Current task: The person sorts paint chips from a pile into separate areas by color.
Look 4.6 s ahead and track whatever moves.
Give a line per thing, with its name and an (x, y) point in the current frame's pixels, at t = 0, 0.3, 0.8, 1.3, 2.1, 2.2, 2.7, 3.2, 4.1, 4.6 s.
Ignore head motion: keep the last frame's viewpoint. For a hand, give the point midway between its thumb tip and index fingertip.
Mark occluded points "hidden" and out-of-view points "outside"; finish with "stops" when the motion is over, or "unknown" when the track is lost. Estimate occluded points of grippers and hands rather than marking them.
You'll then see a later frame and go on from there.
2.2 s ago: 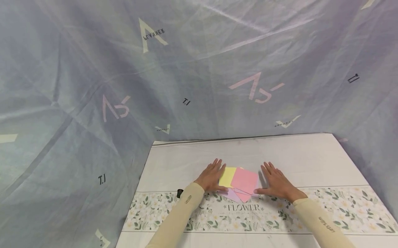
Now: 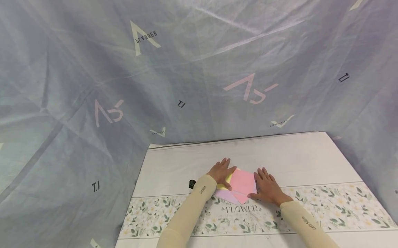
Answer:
pink square paint chip: (243, 182) (242, 182) (243, 182) (242, 181) (242, 182) (242, 182) (241, 182) (241, 182) (234, 179) (226, 179)

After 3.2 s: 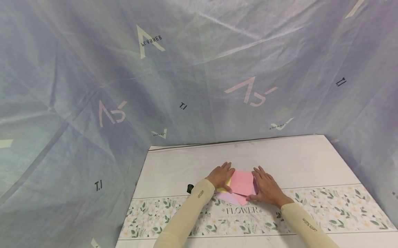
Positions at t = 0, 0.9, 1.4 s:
pink square paint chip: (241, 183) (235, 180) (227, 180)
left hand: (234, 182) (226, 180) (218, 180)

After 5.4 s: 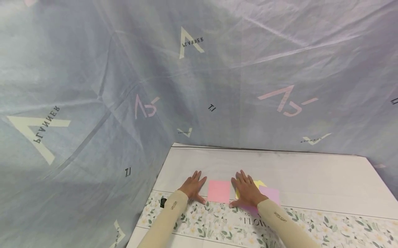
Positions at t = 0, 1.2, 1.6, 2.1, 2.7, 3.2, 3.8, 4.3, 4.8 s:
left hand: (207, 191) (228, 184) (235, 187) (238, 189) stops
right hand: (232, 192) (270, 190) (263, 191) (260, 191) (259, 192) stops

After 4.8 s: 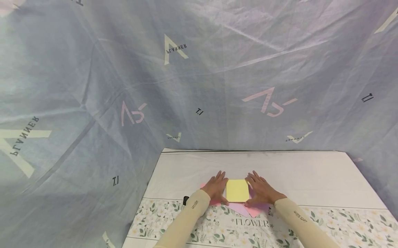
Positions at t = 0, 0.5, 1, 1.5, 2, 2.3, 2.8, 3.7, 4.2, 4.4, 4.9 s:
yellow square paint chip: (238, 191) (243, 189) (250, 189) (260, 191) (267, 191) (272, 194) (279, 196) (286, 197) stops
left hand: (229, 192) (234, 191) (242, 191) (250, 192) (257, 193) (262, 195) (270, 197) (276, 199) stops
right hand: (246, 192) (252, 190) (260, 191) (269, 192) (278, 194) (283, 197) (290, 199) (298, 201) stops

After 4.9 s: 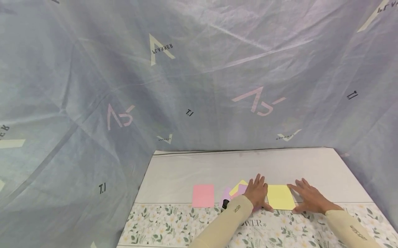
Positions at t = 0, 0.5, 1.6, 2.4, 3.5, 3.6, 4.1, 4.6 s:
lilac square paint chip: (244, 192) (244, 192) (244, 192) (244, 192) (251, 200) (250, 200) (250, 202) (250, 206)
left hand: (271, 198) (272, 199) (256, 193) (242, 194) stops
right hand: (292, 199) (292, 199) (308, 195) (271, 194) (261, 199) stops

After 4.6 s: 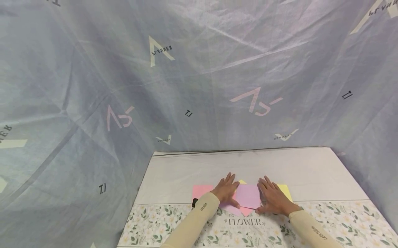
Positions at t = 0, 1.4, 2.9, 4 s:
lilac square paint chip: (248, 196) (257, 204) (268, 224) (270, 229)
right hand: (258, 198) (267, 205) (278, 224) (281, 229)

